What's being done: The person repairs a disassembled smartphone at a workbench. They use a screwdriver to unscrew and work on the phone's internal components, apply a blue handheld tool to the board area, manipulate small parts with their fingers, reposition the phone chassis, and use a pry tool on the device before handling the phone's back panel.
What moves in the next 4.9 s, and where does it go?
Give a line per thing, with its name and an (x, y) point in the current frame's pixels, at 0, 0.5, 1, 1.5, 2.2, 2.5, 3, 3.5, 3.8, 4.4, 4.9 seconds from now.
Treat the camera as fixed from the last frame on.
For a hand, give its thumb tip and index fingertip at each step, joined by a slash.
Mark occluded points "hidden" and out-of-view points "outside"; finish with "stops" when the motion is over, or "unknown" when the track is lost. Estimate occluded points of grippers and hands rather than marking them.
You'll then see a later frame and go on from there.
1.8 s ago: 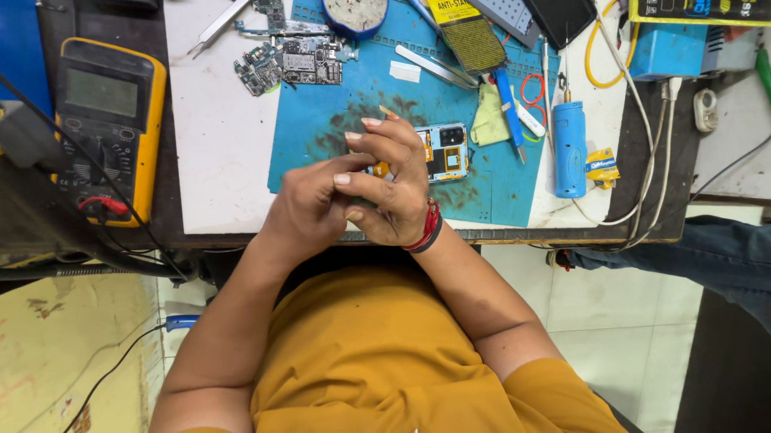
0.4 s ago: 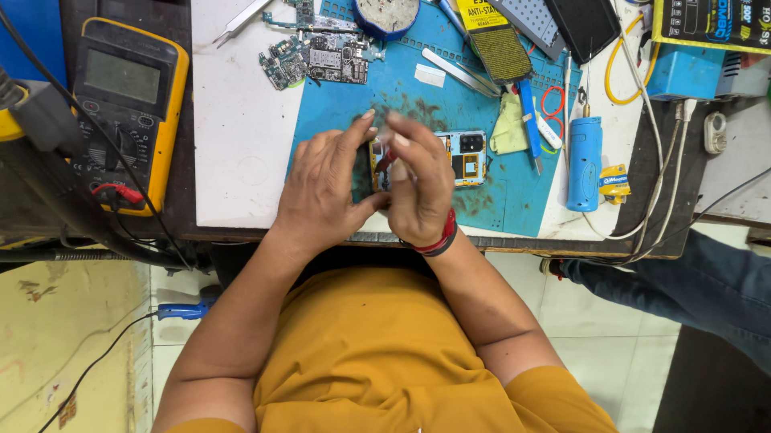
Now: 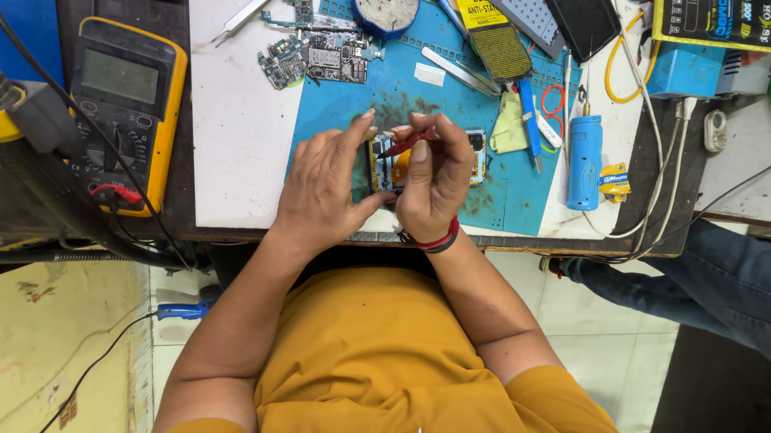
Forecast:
red precision screwdriver: (406, 143) (415, 141) (406, 142) hidden hidden hidden hidden hidden hidden (393, 131) (409, 137)
left hand: (389, 203)/(367, 111) (353, 154)/(352, 146) (357, 156)/(357, 147) (357, 156)/(357, 143) (352, 155)/(355, 115) (359, 157)/(363, 121) (317, 142)/(329, 128) (327, 139)/(331, 126) (348, 137)/(342, 123) (341, 141)/(353, 132) (355, 152)/(362, 136)
right hand: (419, 149)/(441, 120) (430, 148)/(454, 124) (414, 149)/(432, 124) (364, 170)/(368, 170) (381, 145)/(375, 128) (373, 150)/(367, 136) (377, 145)/(377, 124) (380, 147)/(377, 128) (393, 142)/(384, 121) (396, 139)/(397, 114) (408, 137)/(438, 106)

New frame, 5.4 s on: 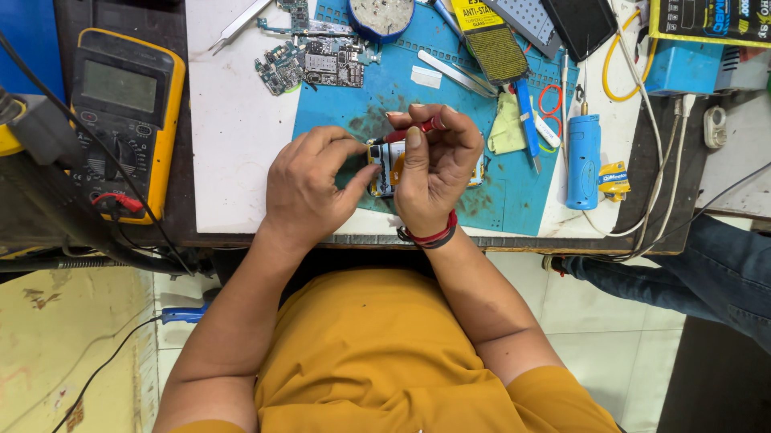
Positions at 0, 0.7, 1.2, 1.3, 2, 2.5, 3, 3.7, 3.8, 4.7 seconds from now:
red precision screwdriver: (408, 132) (389, 134) (374, 135) (371, 135) (373, 136) (379, 126) (377, 125) (378, 121) (386, 107) (327, 86)
left hand: (373, 171)/(360, 151) (365, 175)/(355, 148) (373, 174)/(359, 146) (373, 172)/(357, 146) (372, 172)/(358, 146) (373, 172)/(357, 146) (374, 172)/(357, 146) (373, 174)/(357, 147) (375, 173)/(359, 147) (344, 148)/(327, 156)
right hand: (412, 133)/(444, 112) (363, 150)/(359, 144) (373, 137)/(365, 125) (378, 135)/(370, 122) (381, 135)/(378, 118) (386, 125)/(380, 106) (383, 122)/(379, 97) (385, 120)/(385, 89) (389, 122)/(403, 89) (557, 148)/(608, 129)

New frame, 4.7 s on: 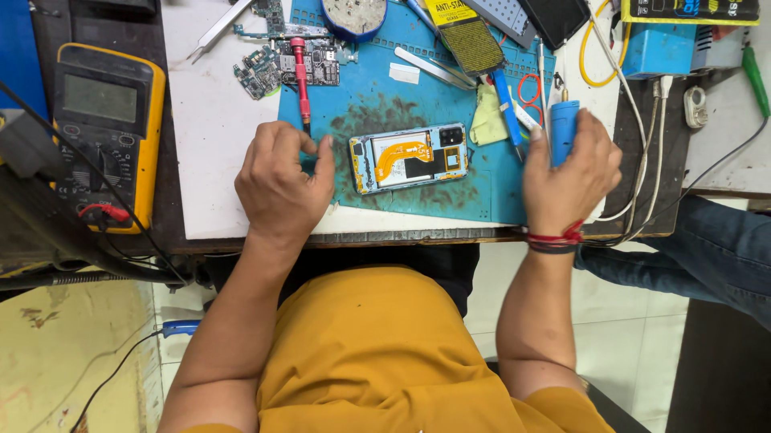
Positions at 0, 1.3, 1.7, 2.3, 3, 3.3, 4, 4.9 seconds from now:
blue handheld rotary tool with metal rod: (564, 138) (435, 218) (433, 214) (426, 214) (435, 232) (439, 241) stops
left hand: (325, 144)/(308, 152) (375, 203)/(344, 148) stops
right hand: (537, 133)/(585, 110) (424, 221)/(442, 195) (421, 218)/(442, 193) (415, 217)/(435, 193) (423, 235)/(443, 213) (424, 242)/(446, 218) stops

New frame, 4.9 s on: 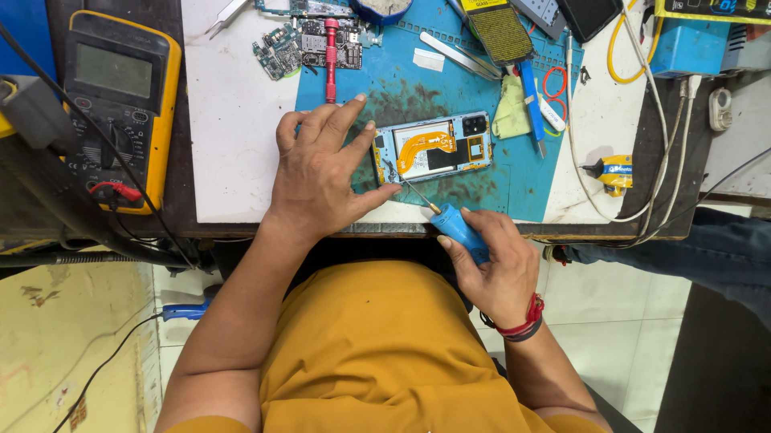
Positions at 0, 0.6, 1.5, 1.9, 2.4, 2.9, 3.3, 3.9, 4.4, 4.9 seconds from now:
blue handheld rotary tool with metal rod: (461, 236) (466, 242) (465, 250) (461, 255) (462, 256) (462, 262) (475, 267) (461, 271) (458, 269) (453, 270)
right hand: (444, 238)/(465, 215) (448, 244)/(469, 220) (447, 251)/(469, 229) (444, 257)/(465, 234) (444, 257)/(467, 237) (445, 263)/(467, 242) (458, 266)/(482, 247) (444, 271)/(468, 252) (441, 270)/(463, 249) (436, 272)/(457, 251)

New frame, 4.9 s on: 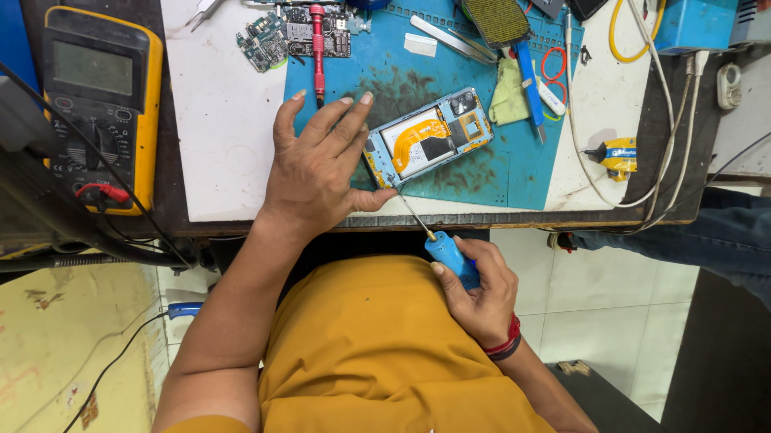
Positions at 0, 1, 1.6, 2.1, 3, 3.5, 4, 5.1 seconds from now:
blue handheld rotary tool with metal rod: (454, 261) (518, 240) (492, 245) (490, 247) (485, 249) (481, 250) (467, 256) (462, 257)
right hand: (437, 264)/(458, 241) (499, 232)/(529, 221) (475, 242)/(503, 226) (472, 243)/(500, 227) (467, 246)/(493, 230) (463, 248)/(488, 229) (450, 257)/(474, 236) (443, 258)/(468, 235)

